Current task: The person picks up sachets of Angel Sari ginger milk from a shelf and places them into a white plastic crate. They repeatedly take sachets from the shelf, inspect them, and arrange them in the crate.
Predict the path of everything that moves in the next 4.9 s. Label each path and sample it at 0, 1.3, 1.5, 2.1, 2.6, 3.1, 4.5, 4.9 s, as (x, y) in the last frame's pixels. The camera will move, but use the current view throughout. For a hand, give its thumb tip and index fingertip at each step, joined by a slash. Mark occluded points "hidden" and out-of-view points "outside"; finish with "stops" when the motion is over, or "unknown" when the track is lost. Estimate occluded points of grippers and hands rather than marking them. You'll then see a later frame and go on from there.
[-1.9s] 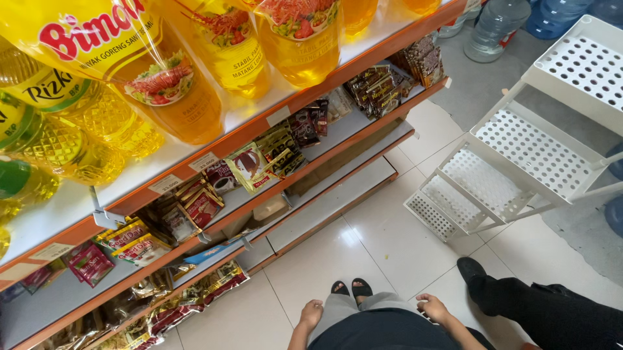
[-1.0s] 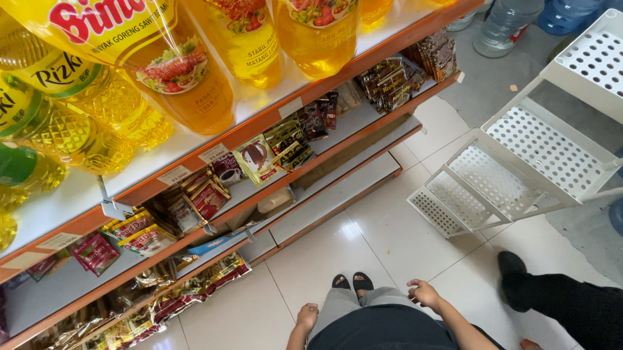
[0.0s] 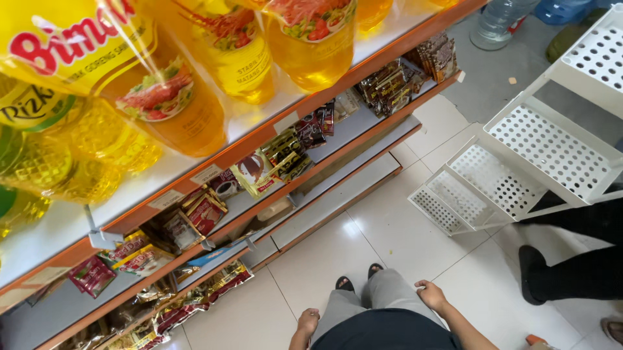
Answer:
Anget Sari ginger milk sachet: hidden (421, 63) (419, 65) (478, 74) (483, 79) (452, 104) (476, 95) (487, 88)
left hand: (320, 311)/(322, 307) (427, 65)/(418, 63) (426, 69)/(420, 71) (503, 55)/(486, 54) (518, 63)/(505, 61) (476, 95)/(462, 99) (497, 75)/(500, 79) (511, 70)/(508, 69)
right hand: (419, 290)/(414, 284) (449, 56)/(450, 43) (446, 54)/(448, 46) (503, 68)/(499, 64) (511, 71)/(507, 68) (483, 90)/(476, 93) (510, 73)/(505, 78) (526, 62)/(523, 53)

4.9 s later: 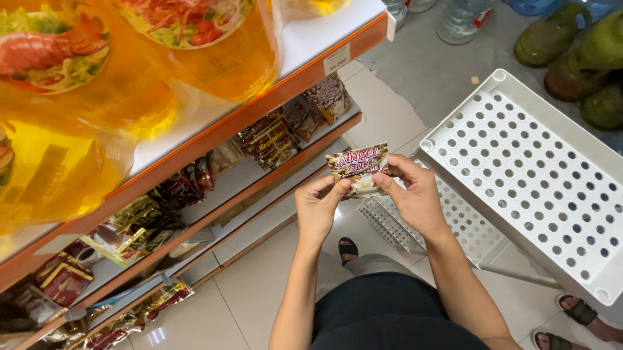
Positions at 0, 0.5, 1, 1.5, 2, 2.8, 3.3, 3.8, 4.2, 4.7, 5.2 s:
white plastic tiered crate trolley: (531, 183) (551, 182) (524, 189) (541, 177) stops
Anget Sari ginger milk sachet: (358, 170) (437, 152) (480, 141) (465, 120) (465, 119) (475, 114) (475, 109) stops
Anget Sari ginger milk sachet: (329, 98) (329, 98) (329, 98) (329, 98) (329, 98) (329, 98) (329, 98) (327, 100) (340, 101) (376, 161) (453, 177)
left hand: (353, 178)/(354, 173) (404, 165)/(412, 145) (404, 193)/(404, 179) (432, 117)/(429, 111) (460, 92)/(460, 89) (361, 95)/(354, 83) (320, 106)/(311, 102) (318, 208)/(312, 196) (292, 217)/(285, 206) (361, 157)/(376, 154) (439, 153)/(428, 184)
right hand: (367, 171)/(366, 159) (434, 155)/(447, 138) (484, 143)/(502, 128) (476, 129)/(482, 118) (470, 147)/(504, 114) (479, 146)/(492, 115) (452, 141)/(447, 131) (328, 120)/(346, 95) (329, 126)/(353, 99) (361, 200)/(406, 155) (488, 179)/(466, 190)

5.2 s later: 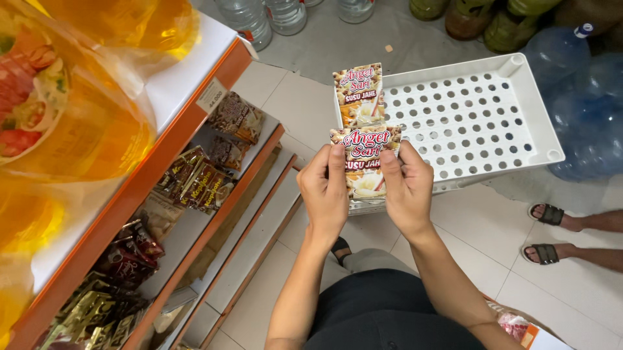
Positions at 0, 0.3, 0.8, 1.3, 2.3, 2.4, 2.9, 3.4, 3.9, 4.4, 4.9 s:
Anget Sari ginger milk sachet: (365, 161) (413, 145) (401, 140) (402, 116) (413, 86) (412, 72) (374, 103) (387, 91) (363, 92) stops
left hand: (338, 148)/(343, 179) (394, 162)/(386, 164) (396, 151)/(367, 127) (389, 140)/(363, 108) (369, 99)/(357, 84) (347, 83)/(333, 69) (349, 72)/(349, 63) (342, 99)/(335, 81) (348, 99)/(338, 79) (352, 97)/(338, 77) (320, 128)/(313, 108)
right hand: (394, 153)/(383, 168) (432, 140)/(418, 143) (406, 157)/(429, 119) (394, 151)/(398, 121) (421, 108)/(425, 97) (416, 99)/(422, 88) (378, 122)/(383, 113) (391, 106)/(395, 92) (376, 116)/(387, 77) (387, 116)/(385, 73) (363, 136)/(362, 95)

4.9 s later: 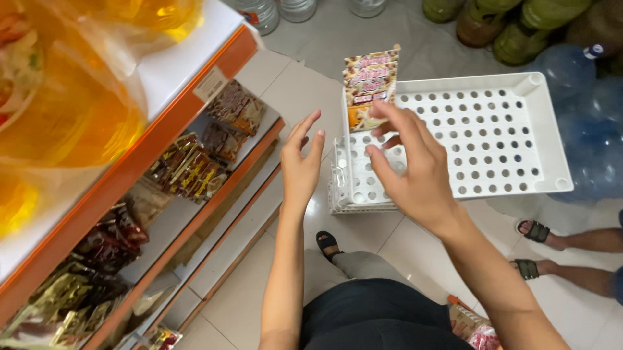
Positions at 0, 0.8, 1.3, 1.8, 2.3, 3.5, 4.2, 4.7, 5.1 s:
white plastic tiered crate trolley: (456, 139) (456, 139) (456, 139) (456, 139) (436, 142) outside outside stops
Anget Sari ginger milk sachet: (237, 108) (243, 117) (251, 136) (257, 174) (339, 117) outside (294, 36) (356, 59) (366, 43)
left hand: (322, 130)/(317, 108) (220, 240)/(218, 224) (231, 209)/(227, 192) (262, 184)/(261, 175) (331, 143)/(327, 128) (310, 14)/outside (307, 48)/(293, 44) (344, 58)/(353, 68) (339, 56)/(354, 65)
right hand: (368, 146)/(373, 104) (246, 134)/(255, 105) (244, 148)/(252, 132) (318, 226)/(318, 198) (433, 192)/(426, 197) (387, 66)/(388, 66) (379, 34)/(382, 54) (356, 56)/(357, 67) (368, 39)/(368, 44)

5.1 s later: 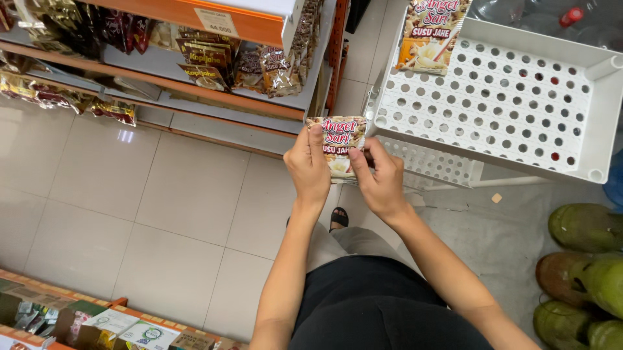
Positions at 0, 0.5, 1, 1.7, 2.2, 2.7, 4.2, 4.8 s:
Anget Sari ginger milk sachet: (337, 148) (446, 47) (441, 48) (444, 29) (443, 31) (443, 41) (435, 35) (435, 35)
Anget Sari ginger milk sachet: hidden hidden hidden hidden hidden hidden (260, 102) (293, 88)
left hand: (315, 129)/(324, 148) (393, 45)/(392, 24) (419, 43)/outside (431, 6)/(432, 0) (421, 23)/outside (420, 32)/(413, 9) (270, 90)/(243, 89) (290, 96)/(281, 95)
right hand: (354, 149)/(352, 152) (459, 31)/(463, 40) (426, 75)/(460, 28) (433, 61)/(450, 34) (439, 59)/(451, 27) (548, 49)/(528, 50) (322, 102)/(314, 86) (313, 93)/(306, 82)

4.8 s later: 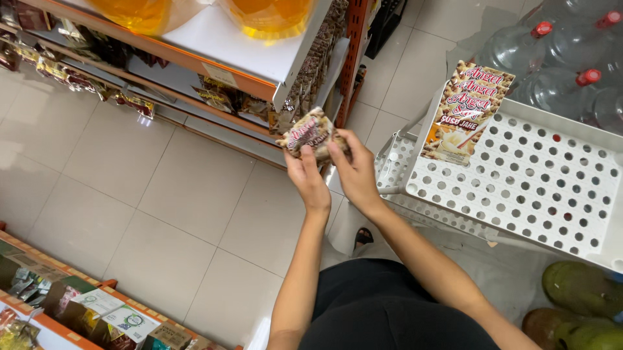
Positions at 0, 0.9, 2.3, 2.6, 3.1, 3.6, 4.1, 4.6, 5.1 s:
Anget Sari ginger milk sachet: (483, 76) (483, 76) (483, 76) (485, 73) (501, 106) (511, 94) (485, 89) (496, 82) (488, 83)
Anget Sari ginger milk sachet: (476, 89) (476, 89) (476, 89) (480, 88) (489, 120) (503, 109) (484, 107) (488, 96) (483, 96)
Anget Sari ginger milk sachet: (459, 125) (459, 125) (463, 121) (456, 128) (461, 156) (474, 147) (468, 147) (460, 136) (453, 137)
Anget Sari ginger milk sachet: (310, 135) (501, 136) (397, 102) (393, 102) (468, 41) (502, 66) (478, 69) (487, 64) (485, 66)
left hand: (306, 143)/(296, 138) (495, 158)/(482, 127) (386, 103)/(381, 97) (382, 102)/(377, 98) (448, 43)/(449, 41) (480, 77)/(478, 78) (448, 79)/(453, 72) (452, 74)/(457, 72) (460, 98)/(448, 65)
right hand: (329, 144)/(324, 132) (487, 154)/(515, 127) (458, 147)/(478, 147) (461, 136)/(480, 124) (466, 155)/(479, 142) (480, 144)/(491, 120) (474, 143)/(476, 122) (469, 134)/(484, 115) (466, 138)/(473, 119)

